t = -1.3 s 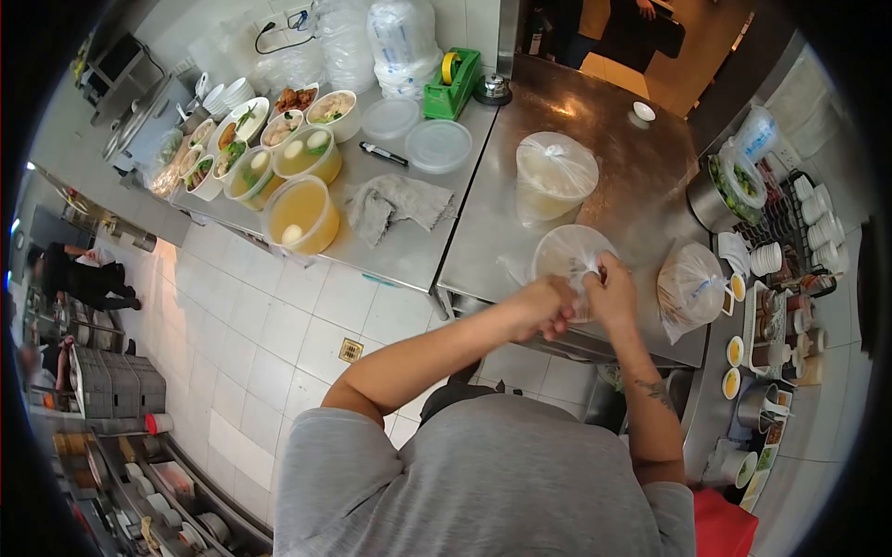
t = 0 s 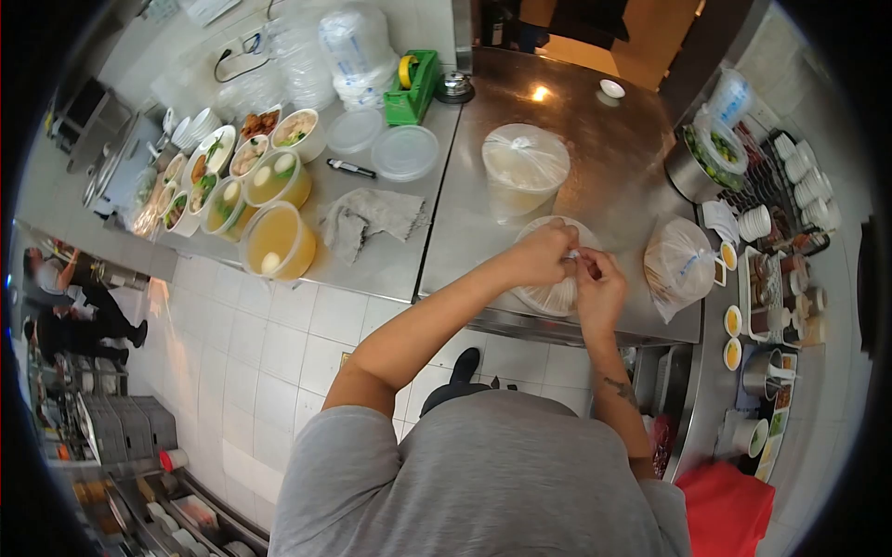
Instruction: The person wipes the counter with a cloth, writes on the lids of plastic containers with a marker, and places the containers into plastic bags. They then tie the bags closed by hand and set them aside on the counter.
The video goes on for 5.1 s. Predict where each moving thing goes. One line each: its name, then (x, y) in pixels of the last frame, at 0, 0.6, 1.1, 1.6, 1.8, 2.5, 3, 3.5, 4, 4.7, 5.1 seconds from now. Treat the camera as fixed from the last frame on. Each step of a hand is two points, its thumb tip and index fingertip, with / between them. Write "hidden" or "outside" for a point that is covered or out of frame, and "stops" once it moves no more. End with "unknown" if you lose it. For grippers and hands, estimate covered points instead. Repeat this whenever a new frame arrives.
lidded food container in a clear plastic bag: (555, 270) (562, 266) (556, 258) (563, 261) (567, 258) (623, 221) (608, 213) (587, 203) stops
left hand: (568, 260)/(572, 249) (555, 259)/(560, 249) (562, 264)/(558, 258) (567, 267)/(567, 258) (559, 255)/(563, 246) (433, 233)/(446, 215) (226, 188)/(239, 182) (156, 133)/(160, 131) (150, 85)/(152, 81) stops
right hand: (580, 259)/(583, 252) (573, 259)/(568, 257) (574, 254)/(571, 252) (561, 266)/(568, 250) (573, 261)/(574, 246) (643, 195)/(652, 196) (449, 137)/(459, 128) (183, 131)/(184, 130) (152, 100)/(163, 82) (155, 88)/(173, 59) (155, 80)/(172, 64)

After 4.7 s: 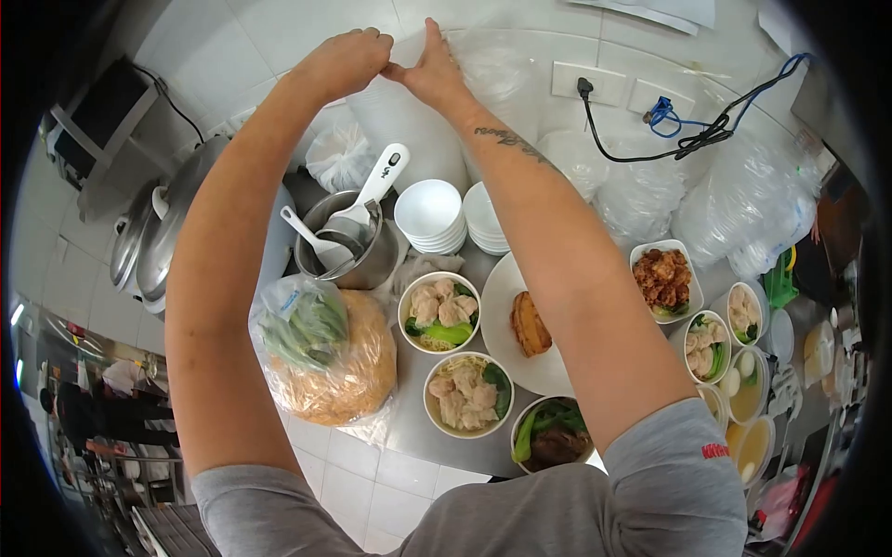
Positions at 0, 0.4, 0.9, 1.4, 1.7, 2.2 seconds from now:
left hand: (363, 60)/(370, 54) (361, 47)/(366, 37) (367, 29)/(364, 21) outside (831, 337)/(835, 309) unknown
right hand: (374, 74)/(436, 22) (388, 51)/(436, 32) (397, 31)/(400, 40) (497, 32)/(495, 47) (840, 325)/(829, 314) unknown

